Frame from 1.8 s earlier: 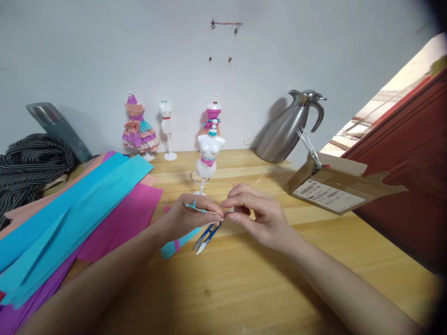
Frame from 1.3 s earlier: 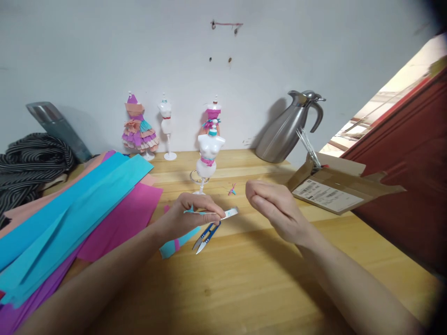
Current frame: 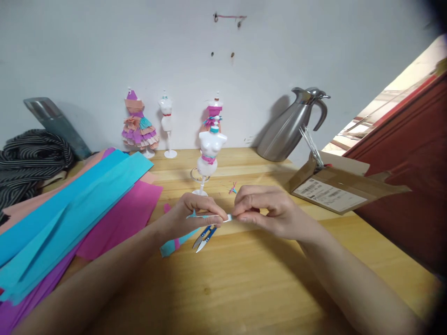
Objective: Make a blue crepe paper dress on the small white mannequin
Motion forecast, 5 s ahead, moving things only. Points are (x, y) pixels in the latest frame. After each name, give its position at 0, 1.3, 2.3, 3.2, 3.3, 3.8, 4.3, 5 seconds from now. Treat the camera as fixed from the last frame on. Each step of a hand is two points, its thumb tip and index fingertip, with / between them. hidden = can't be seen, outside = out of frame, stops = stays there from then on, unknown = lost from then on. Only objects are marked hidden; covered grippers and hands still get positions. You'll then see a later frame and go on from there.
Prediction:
white tape roll: (213, 218) (225, 222) (224, 232) (229, 222) (227, 221) (225, 213) (234, 200) (236, 201)
left hand: (226, 221)/(228, 224) (231, 223)/(235, 232) (217, 218)/(228, 213) (220, 227)/(230, 196) (217, 227)/(229, 198) (205, 206)/(217, 194) (199, 189)/(206, 180) (211, 203)/(207, 207)

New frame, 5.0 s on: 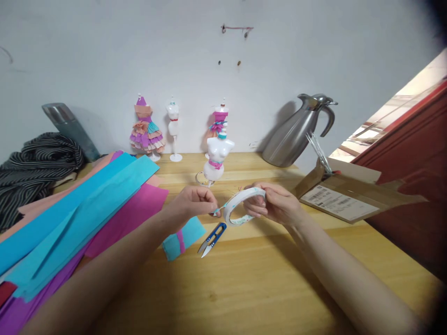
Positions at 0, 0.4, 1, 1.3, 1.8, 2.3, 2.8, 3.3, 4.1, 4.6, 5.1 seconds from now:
white tape roll: (244, 207) (241, 206) (240, 207) (241, 203) (242, 202) (239, 198) (236, 198) (226, 199) (220, 207) (220, 211) (234, 207)
left hand: (219, 207)/(215, 211) (220, 207)/(213, 197) (223, 214)/(223, 199) (222, 201)/(219, 217) (213, 187)/(222, 208) (220, 203)/(214, 206) (221, 196)/(215, 203) (213, 204)/(210, 209) (216, 203)/(213, 208) (215, 201)/(214, 206) (202, 187)/(203, 197)
right hand: (266, 192)/(260, 205) (262, 194)/(258, 207) (263, 194)/(256, 207) (261, 189)/(256, 202) (261, 188)/(256, 199) (258, 186)/(254, 197) (255, 186)/(250, 197) (255, 197)/(234, 191) (228, 213)/(228, 216) (228, 218)/(227, 221) (236, 215)/(242, 221)

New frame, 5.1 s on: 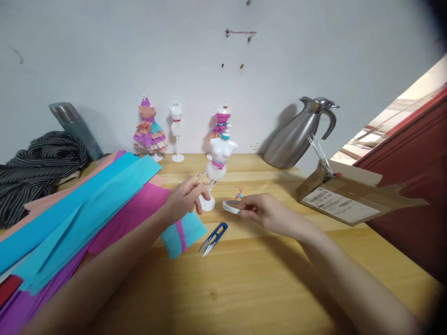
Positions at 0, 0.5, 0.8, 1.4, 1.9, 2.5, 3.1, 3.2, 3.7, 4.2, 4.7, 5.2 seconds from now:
white tape roll: (236, 207) (234, 217) (231, 216) stops
small light blue crepe paper sheet: (184, 234) (184, 234) (184, 234) (184, 234) (184, 234) (184, 234) (184, 234) (184, 234) (184, 234) (184, 234) (175, 231) (173, 231)
narrow pink paper strip: (181, 234) (181, 234) (181, 234) (181, 234) (181, 234) (181, 234) (179, 230) (179, 230) (185, 216) (174, 208) (164, 202) (164, 200)
left hand: (205, 187)/(206, 197) (222, 213)/(216, 218) (222, 215)/(215, 220) (223, 209)/(216, 220) (231, 217)/(222, 230) (188, 176)/(188, 186) unknown
right hand: (238, 215)/(244, 221) (237, 232)/(237, 226) (234, 227)/(237, 230) (229, 224)/(229, 232) (231, 212)/(228, 218) (246, 190)/(243, 189) (203, 236)/(204, 246) (202, 241)/(201, 250) (221, 206)/(225, 210) (224, 200)/(226, 207) (189, 248)/(191, 250) (187, 246)/(186, 245)

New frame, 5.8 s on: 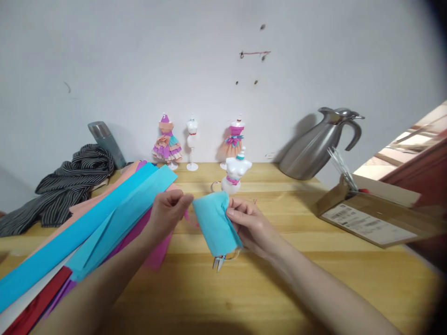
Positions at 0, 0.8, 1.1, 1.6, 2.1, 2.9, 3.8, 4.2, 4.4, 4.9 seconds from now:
small light blue crepe paper sheet: (217, 223) (237, 219) (212, 229) (204, 236) (212, 216) (216, 213) (207, 208) (217, 217) (216, 217) (222, 220)
narrow pink paper strip: (188, 215) (204, 215) (200, 211) (194, 204) hidden hidden hidden hidden hidden hidden
left hand: (190, 194)/(180, 214) (202, 197)/(199, 203) (202, 200)/(200, 206) (189, 189)/(191, 183) (202, 199)/(196, 210) (219, 210)/(221, 217) (207, 199)/(204, 205) (219, 204)/(212, 209) (218, 201)/(214, 212) (220, 210)/(218, 222)
right hand: (226, 211)/(225, 215) (239, 203)/(241, 206) (213, 217)/(215, 218) (204, 228)/(210, 231) (216, 210)/(221, 216) (213, 220)/(222, 221) (233, 195)/(245, 207) (236, 194)/(242, 203) (230, 208)/(231, 214) (216, 217)/(225, 221)

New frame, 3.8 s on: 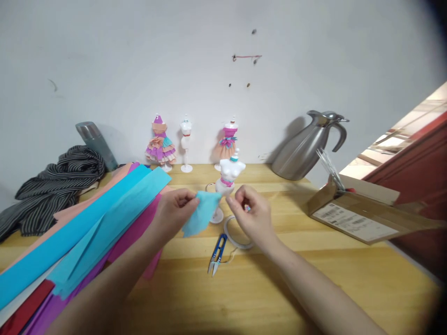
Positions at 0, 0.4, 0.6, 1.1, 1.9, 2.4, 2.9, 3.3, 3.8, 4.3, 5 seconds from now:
small light blue crepe paper sheet: (201, 211) (211, 221) (210, 221) (216, 224) (214, 221) (211, 207) (226, 202) (230, 197) (232, 193) (229, 179) (230, 177)
left hand: (201, 202)/(198, 208) (213, 208)/(206, 212) (212, 205)/(208, 215) (214, 213)/(212, 226) (211, 205)/(205, 213) (187, 187)/(186, 196) (199, 192)/(197, 188) (200, 182)/(201, 176) (197, 173)/(202, 176) (202, 174)/(203, 172) (209, 164)/(208, 164)
right hand: (227, 198)/(239, 210) (230, 196)/(237, 206) (224, 212)/(225, 217) (211, 220)/(219, 225) (222, 212)/(231, 220) (222, 204)/(223, 203) (249, 189)/(249, 190) (259, 186)/(259, 178) (277, 180)/(261, 185) (255, 178)/(254, 163) (256, 168)/(254, 170)

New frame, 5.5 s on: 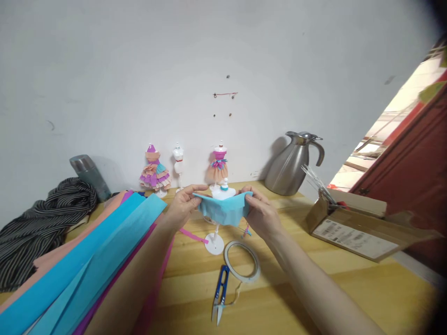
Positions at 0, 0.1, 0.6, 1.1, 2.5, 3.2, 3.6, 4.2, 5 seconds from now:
small light blue crepe paper sheet: (223, 208) (223, 209) (219, 212) (223, 217) (216, 218) (218, 216) (219, 217) (220, 219) (233, 231)
left hand: (204, 198)/(206, 191) (204, 199)/(205, 195) (196, 205)/(195, 206) (198, 197)/(196, 206) (201, 232)/(201, 218) (204, 216)/(201, 217) (200, 210)/(196, 218) (196, 207)/(196, 215) (189, 218)/(194, 212)
right hand: (245, 195)/(244, 197) (245, 195)/(244, 196) (247, 201)/(248, 204) (252, 204)/(258, 215) (245, 215)/(247, 227) (243, 210)/(251, 220) (243, 209)/(245, 215) (247, 207)/(252, 218) (266, 215)/(276, 215)

